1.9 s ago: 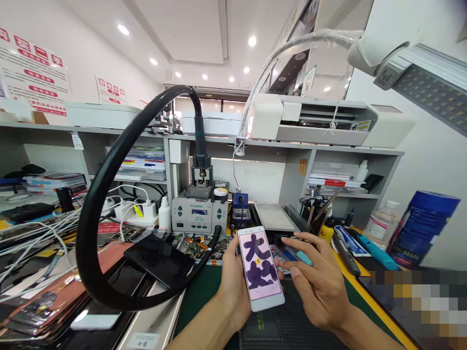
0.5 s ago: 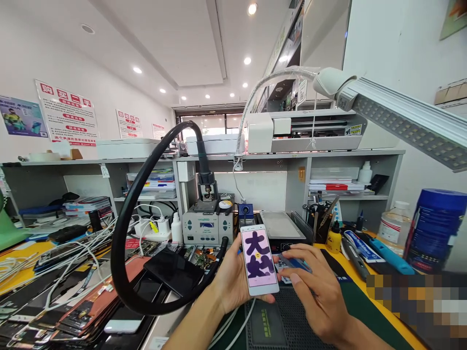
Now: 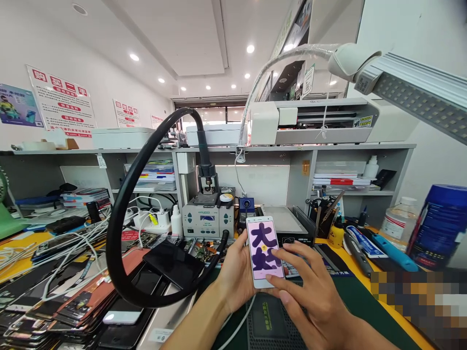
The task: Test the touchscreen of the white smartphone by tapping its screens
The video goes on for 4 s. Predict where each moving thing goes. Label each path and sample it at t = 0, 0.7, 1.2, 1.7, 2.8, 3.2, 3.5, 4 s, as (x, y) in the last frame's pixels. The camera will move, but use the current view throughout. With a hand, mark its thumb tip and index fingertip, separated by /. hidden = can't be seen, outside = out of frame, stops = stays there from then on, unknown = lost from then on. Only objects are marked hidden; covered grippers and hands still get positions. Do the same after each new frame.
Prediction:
white smartphone: (264, 251) (266, 254) (265, 254) (267, 256) (270, 259) (269, 260) (270, 261) (273, 264)
left hand: (250, 227)/(280, 242) (252, 231)/(282, 244) (250, 232)/(279, 244) (253, 233)/(283, 249) (254, 233)/(287, 252) (256, 233)/(285, 250) (257, 234)/(285, 249) (260, 236)/(291, 256)
right hand: (290, 293)/(271, 282) (293, 287)/(276, 278) (291, 295)/(275, 290) (295, 281)/(281, 279) (299, 263)/(283, 256) (294, 273)/(279, 265) (291, 269)/(283, 243) (276, 269)/(271, 247)

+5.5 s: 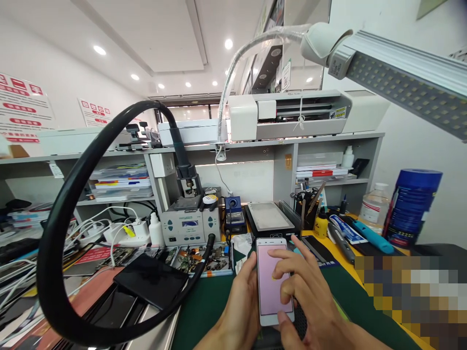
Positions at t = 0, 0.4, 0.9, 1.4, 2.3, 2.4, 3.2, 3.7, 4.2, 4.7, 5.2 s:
right hand: (289, 311)/(287, 309) (291, 311)/(293, 314) (288, 312)/(286, 314) (288, 312)/(284, 311) (292, 323)/(289, 328) (291, 323)/(287, 328) (287, 307)/(288, 311) (291, 303)/(291, 307) (290, 315)/(286, 322) (291, 298)/(293, 305) (290, 292)/(288, 292)

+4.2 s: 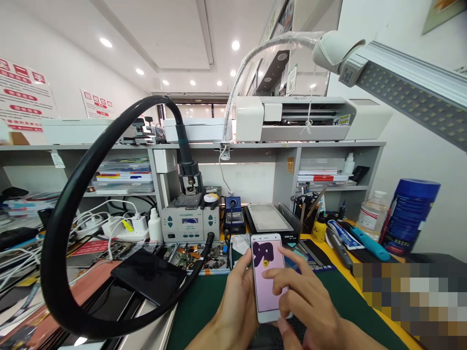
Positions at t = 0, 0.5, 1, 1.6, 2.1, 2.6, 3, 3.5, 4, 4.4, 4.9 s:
white smartphone: (270, 276) (267, 274) (269, 275) (266, 272) (261, 268) (261, 268) (262, 268) (261, 268) (261, 268) (260, 268) (258, 265)
left hand: (252, 248)/(282, 258) (251, 246)/(280, 256) (253, 246)/(281, 258) (249, 245)/(279, 255) (243, 241)/(277, 253) (242, 241)/(275, 258) (244, 241)/(271, 262) (243, 242)/(263, 267) (243, 241)/(278, 257) (242, 241)/(274, 255) (240, 237)/(273, 254)
right hand: (289, 315)/(286, 321) (291, 298)/(293, 305) (290, 293)/(288, 292) (292, 304)/(292, 313) (289, 310)/(289, 324) (282, 330)/(276, 338) (282, 332)/(278, 342) (282, 332)/(280, 348) (287, 323)/(280, 329) (287, 303)/(282, 310) (287, 307)/(284, 317)

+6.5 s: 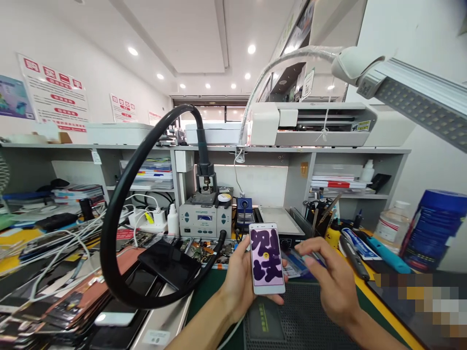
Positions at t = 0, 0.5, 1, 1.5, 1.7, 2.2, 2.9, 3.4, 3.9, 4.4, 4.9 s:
left hand: (251, 234)/(283, 252) (257, 240)/(281, 251) (261, 243)/(282, 257) (250, 238)/(271, 249) (256, 243)/(272, 252) (267, 256)/(271, 255) (267, 251)/(272, 257) (260, 245)/(275, 258) (269, 269)/(274, 254) (273, 285)/(276, 252) (268, 280)/(276, 250)
right hand: (306, 256)/(302, 255) (294, 291)/(267, 245) (295, 290)/(268, 244) (291, 295)/(267, 249) (290, 296)/(267, 248) (285, 283)/(266, 246) (283, 283)/(265, 245) (285, 285)/(266, 247) (286, 289)/(265, 247) (287, 290)/(267, 247) (284, 274)/(266, 249)

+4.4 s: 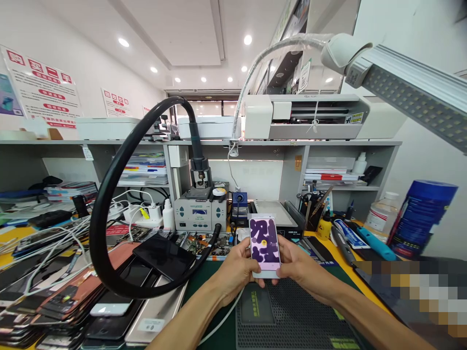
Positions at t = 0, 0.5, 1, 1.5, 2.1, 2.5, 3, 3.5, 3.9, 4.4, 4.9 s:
left hand: (263, 272)/(268, 243) (259, 268)/(268, 241) (263, 271)/(269, 242) (263, 276)/(269, 240) (259, 273)/(269, 242) (259, 271)/(270, 240) (260, 270)/(271, 244) (260, 271)/(271, 244) (260, 270)/(272, 244) (258, 262)/(270, 242) (248, 229)/(274, 238)
right hand: (277, 277)/(259, 238) (274, 262)/(258, 239) (274, 262)/(259, 239) (275, 271)/(257, 239) (271, 252)/(258, 238) (273, 242)/(259, 237) (274, 245)/(259, 238) (272, 251)/(259, 242) (270, 247)/(259, 242) (275, 255)/(260, 242) (274, 264)/(259, 240)

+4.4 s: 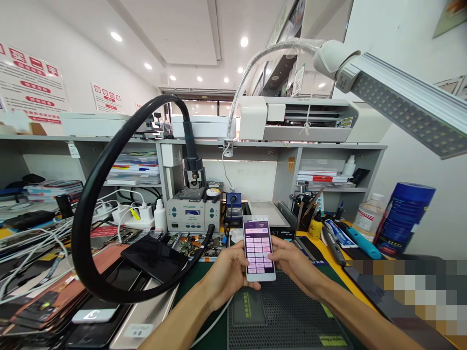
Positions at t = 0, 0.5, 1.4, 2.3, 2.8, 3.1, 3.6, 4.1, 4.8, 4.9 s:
white smartphone: (259, 248) (259, 251) (258, 256) (262, 262) (263, 262) (264, 262) (262, 260) stops
left hand: (250, 263)/(263, 242) (241, 229)/(266, 238) (241, 230)/(271, 245) (244, 234)/(271, 242) (245, 233)/(276, 243) (246, 233)/(276, 243) (245, 232)/(273, 241) (245, 232)/(274, 244) (243, 230)/(272, 241) (243, 231)/(272, 241)
right hand: (267, 255)/(253, 243) (266, 265)/(251, 240) (263, 263)/(251, 244) (267, 261)/(254, 249) (270, 255)/(256, 242) (269, 255)/(256, 239) (270, 263)/(257, 256) (269, 261)/(255, 250) (271, 257)/(256, 246) (271, 256)/(258, 247)

